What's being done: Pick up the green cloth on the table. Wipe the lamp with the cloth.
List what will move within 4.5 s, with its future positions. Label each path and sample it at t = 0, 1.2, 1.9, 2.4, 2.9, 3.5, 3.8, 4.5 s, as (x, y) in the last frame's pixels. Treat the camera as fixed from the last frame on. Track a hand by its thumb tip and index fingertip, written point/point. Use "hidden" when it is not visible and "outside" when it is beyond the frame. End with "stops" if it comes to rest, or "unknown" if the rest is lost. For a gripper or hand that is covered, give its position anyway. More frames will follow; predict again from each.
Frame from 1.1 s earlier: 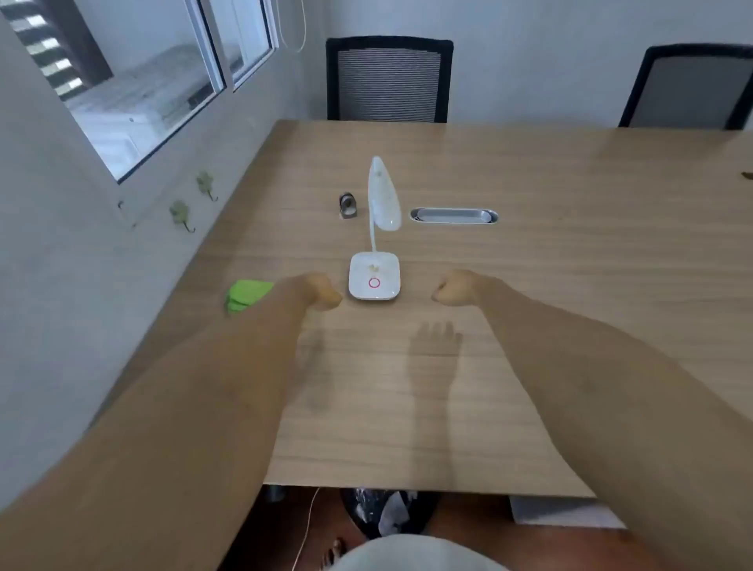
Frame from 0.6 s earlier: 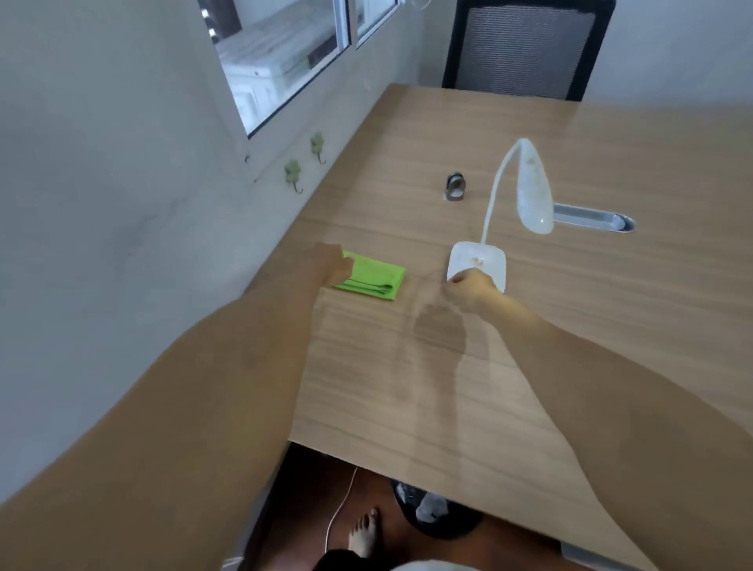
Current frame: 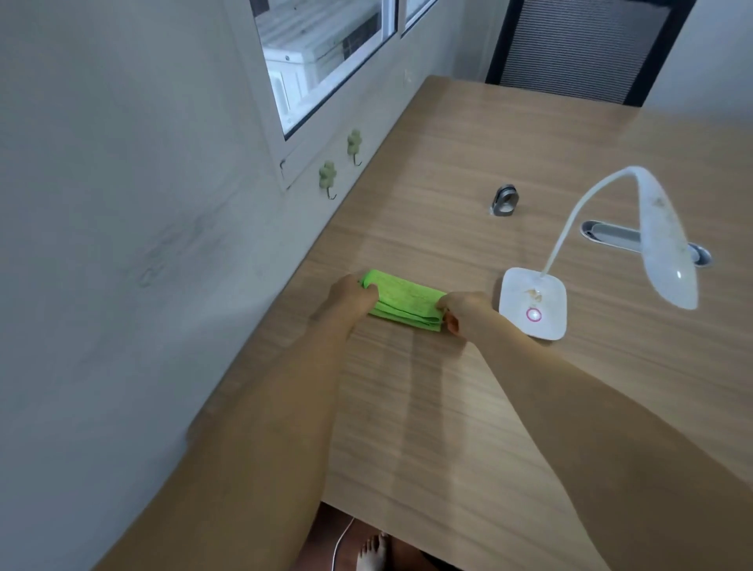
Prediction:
green folded cloth: (404, 300) (553, 358) outside outside outside outside outside (727, 361)
left hand: (375, 286)/(367, 287) (470, 333)/(471, 331) (599, 176)/(572, 186) (641, 172)/(639, 175) (654, 166)/(618, 171) (652, 177)/(645, 179) (648, 166)/(618, 172) (587, 187)/(566, 199)
right hand: (436, 311)/(447, 307) (539, 313)/(533, 305) (750, 298)/(742, 279) outside/(694, 181) outside/(703, 301) outside/(720, 202) outside/(684, 269) (679, 366)/(637, 330)

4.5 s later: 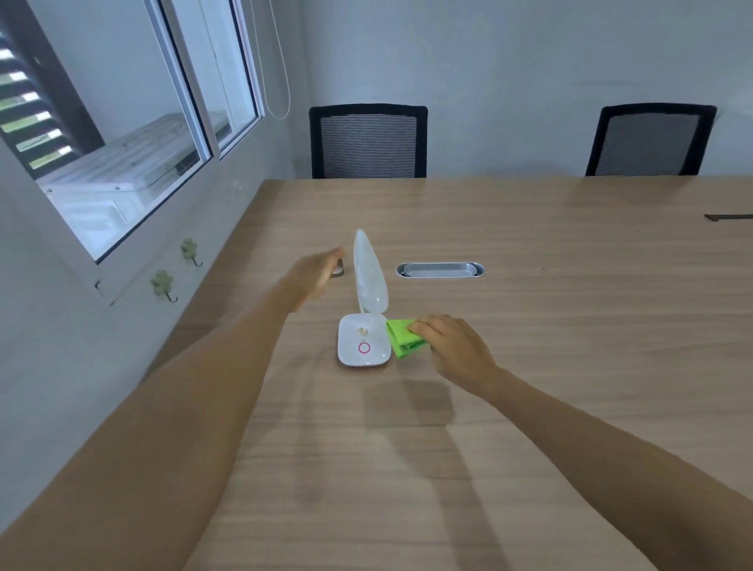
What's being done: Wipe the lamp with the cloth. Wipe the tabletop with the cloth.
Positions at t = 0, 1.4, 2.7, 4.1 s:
green folded cloth: (406, 337) (368, 334) (351, 332) (296, 350)
left hand: (344, 247)/(346, 257) (343, 354)/(341, 330) (278, 383)/(272, 361) (246, 393)/(241, 376)
right hand: (443, 351)/(416, 335) (382, 337)/(368, 326) (363, 343)/(358, 329) (316, 350)/(305, 336)

